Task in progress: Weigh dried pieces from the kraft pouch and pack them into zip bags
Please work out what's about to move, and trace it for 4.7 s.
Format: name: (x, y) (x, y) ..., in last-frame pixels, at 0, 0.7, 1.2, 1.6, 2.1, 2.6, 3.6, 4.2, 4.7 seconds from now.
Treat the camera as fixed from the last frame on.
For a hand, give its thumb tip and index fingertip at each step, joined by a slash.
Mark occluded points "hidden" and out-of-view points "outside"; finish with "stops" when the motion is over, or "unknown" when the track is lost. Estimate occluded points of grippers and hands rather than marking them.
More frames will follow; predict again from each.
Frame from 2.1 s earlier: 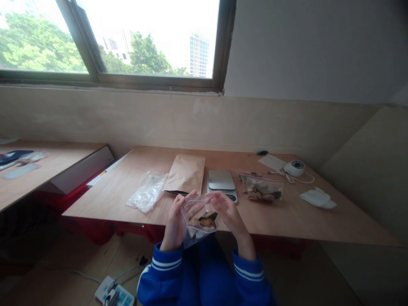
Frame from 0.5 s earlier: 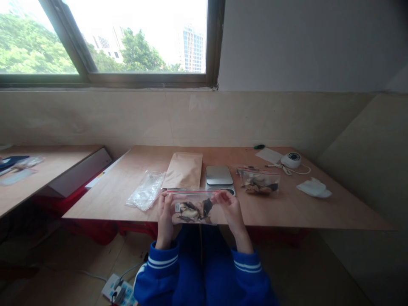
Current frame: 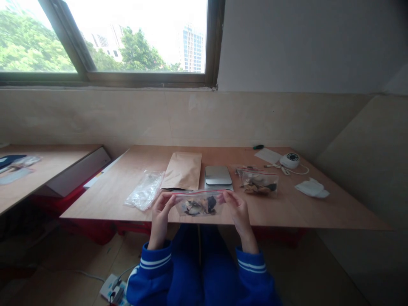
right hand: (224, 193)/(219, 194) (223, 195)/(222, 198) (219, 195)/(216, 193) (218, 196)/(217, 196) (222, 195)/(222, 197) (215, 196)/(216, 192) (218, 196)/(217, 198) (214, 198)/(210, 197) (210, 201)/(208, 200)

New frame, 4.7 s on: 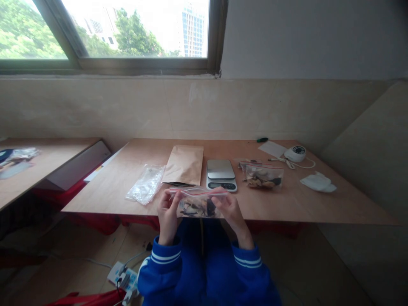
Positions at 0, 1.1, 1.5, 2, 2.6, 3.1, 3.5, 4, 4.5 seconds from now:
left hand: (180, 192)/(180, 194) (184, 195)/(184, 193) (184, 195)/(183, 195) (186, 197)/(186, 193) (187, 199)/(187, 197) (187, 200)/(188, 198) (189, 202)/(188, 202) (192, 198)/(190, 200) (194, 201)/(192, 196)
right hand: (212, 196)/(210, 195) (211, 194)/(209, 190) (211, 193)/(211, 194) (209, 199)/(207, 194) (211, 199)/(211, 201) (210, 199)/(210, 199) (207, 200)/(207, 202) (209, 198)/(209, 202) (205, 199)/(205, 204)

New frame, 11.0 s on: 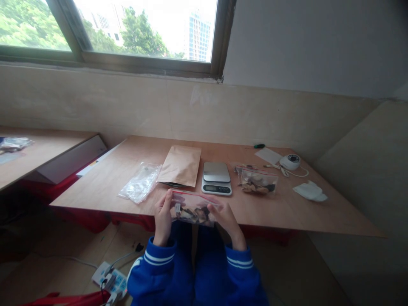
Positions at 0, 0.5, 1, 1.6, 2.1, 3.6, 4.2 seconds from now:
clear zip bag of dried pieces: (193, 210) (194, 209) (247, 197) (248, 196) (252, 180) (256, 186) (256, 186)
kraft paper pouch: (180, 167) (180, 167) (180, 167) (180, 167) (183, 166) (190, 170) (190, 166)
left hand: (172, 191)/(178, 199) (170, 192)/(177, 197) (170, 190)/(180, 191) (164, 186)/(164, 174) (168, 178)/(172, 175) (184, 177)/(185, 174) (181, 170)/(181, 168)
right hand: (208, 203)/(200, 198) (216, 197)/(209, 201) (272, 195)/(263, 197) (245, 204)/(256, 193) (251, 185)/(247, 177) unknown

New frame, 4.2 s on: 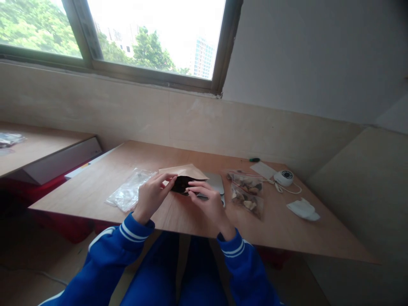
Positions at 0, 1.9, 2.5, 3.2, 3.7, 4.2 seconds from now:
small bunch of dried pieces: (189, 188) (209, 183) stops
handful of dark dried pieces: hidden hidden (190, 186) (218, 178) (211, 177) (213, 182)
left hand: (174, 179)/(175, 178) (180, 188)/(179, 185) (178, 180)/(178, 178) (171, 175)/(171, 174) (172, 179)/(173, 178) (173, 179)/(173, 178)
right hand: (191, 192)/(186, 191) (173, 187)/(169, 184) (183, 194)/(181, 178) (216, 182)/(219, 171) (208, 180)/(210, 170) (212, 174)/(217, 168)

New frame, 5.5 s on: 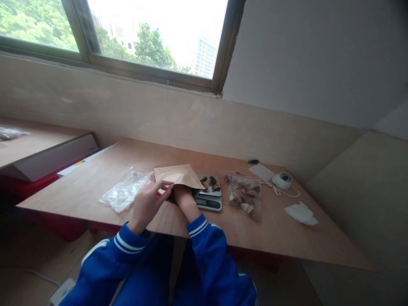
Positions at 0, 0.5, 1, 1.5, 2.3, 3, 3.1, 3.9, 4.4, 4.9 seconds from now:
kraft paper pouch: (179, 178) (179, 177) (176, 176) (169, 178) (170, 178) (172, 178) (173, 178) (174, 176) (174, 180) (175, 180)
handful of curled dried pieces: hidden (180, 192) (198, 183) (198, 176) (200, 179) stops
left hand: (170, 187)/(171, 185) (170, 185)/(170, 184) (165, 177)/(165, 177) (153, 180)/(154, 180) (154, 179)/(155, 180) (159, 181)/(159, 181) (158, 182)/(158, 181) (165, 184)/(166, 183) (163, 189)/(163, 188) (164, 188)/(164, 187)
right hand: (167, 184)/(162, 178) (177, 196)/(171, 189) (204, 187)/(204, 174) (197, 177)/(197, 173) (203, 171)/(204, 169) (209, 176)/(210, 175) (213, 174)/(211, 176) (184, 190)/(171, 198) unknown

